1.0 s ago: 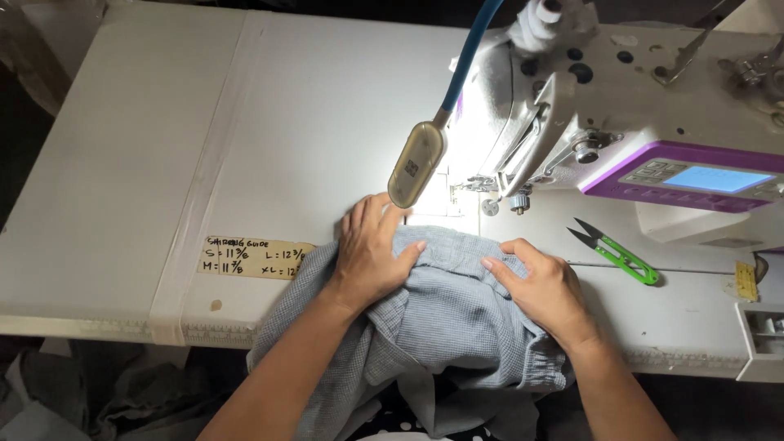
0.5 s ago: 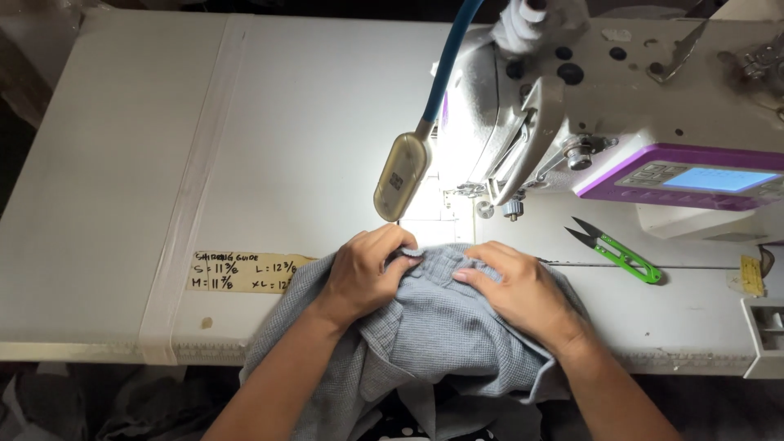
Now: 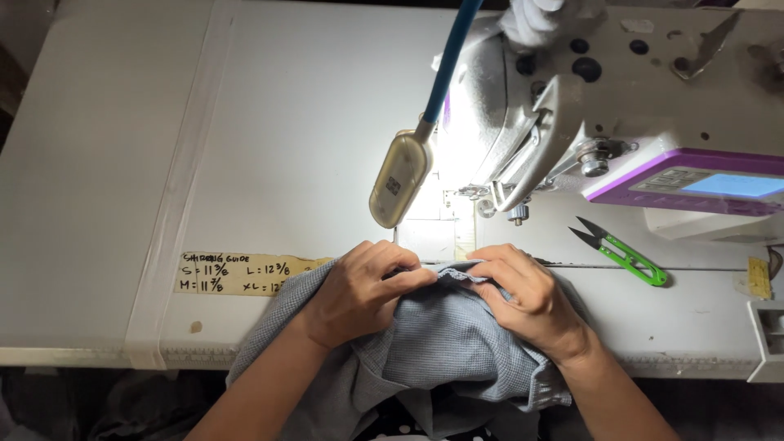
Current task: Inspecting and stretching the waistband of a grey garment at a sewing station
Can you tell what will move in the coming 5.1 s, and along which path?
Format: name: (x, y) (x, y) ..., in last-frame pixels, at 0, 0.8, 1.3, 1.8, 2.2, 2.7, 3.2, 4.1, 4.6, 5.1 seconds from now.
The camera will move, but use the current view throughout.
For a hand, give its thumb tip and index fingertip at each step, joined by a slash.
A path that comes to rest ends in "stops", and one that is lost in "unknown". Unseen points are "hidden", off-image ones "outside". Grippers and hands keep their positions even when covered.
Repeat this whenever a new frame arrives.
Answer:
grey checked garment with elastic waistband: (434, 337) (424, 356) (427, 358) (430, 342) (429, 333) (428, 332) (429, 337) (427, 328) (429, 341) (421, 328)
left hand: (409, 272)/(434, 275) (401, 290)/(399, 297) (401, 317)/(396, 314) (412, 283)/(401, 278) (407, 269)/(397, 271) (405, 269)/(395, 270) (409, 279)/(398, 281) (406, 274)/(394, 278) (399, 301)/(396, 299) (396, 265)/(376, 270)
right hand: (470, 280)/(470, 278) (477, 308)/(476, 304) (482, 317)/(481, 311) (474, 283)/(472, 275) (469, 272)/(475, 271) (466, 271)/(476, 270) (472, 276)/(487, 276) (466, 274)/(484, 275) (474, 287)/(487, 292) (462, 264)/(475, 261)

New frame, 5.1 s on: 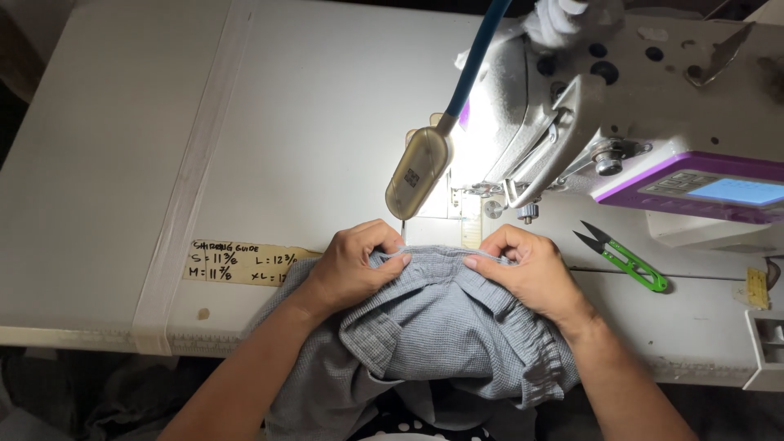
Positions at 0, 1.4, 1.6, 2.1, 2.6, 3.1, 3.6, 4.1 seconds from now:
grey checked garment with elastic waistband: (429, 321) (369, 325) (370, 314) (375, 299) (376, 289) stops
left hand: (408, 258)/(388, 262) (399, 210)/(408, 212) (409, 208)/(426, 195) (421, 173)/(423, 155) (445, 169)/(443, 153) (444, 169)/(443, 152) (420, 244)/(432, 215) (419, 232)/(433, 204)
right hand: (471, 261)/(484, 259) (429, 281)/(435, 245) (431, 275)/(436, 247) (441, 254)/(441, 226) (443, 243)/(444, 220) (439, 243)/(442, 218) (442, 256)/(442, 231) (443, 248)/(444, 224)

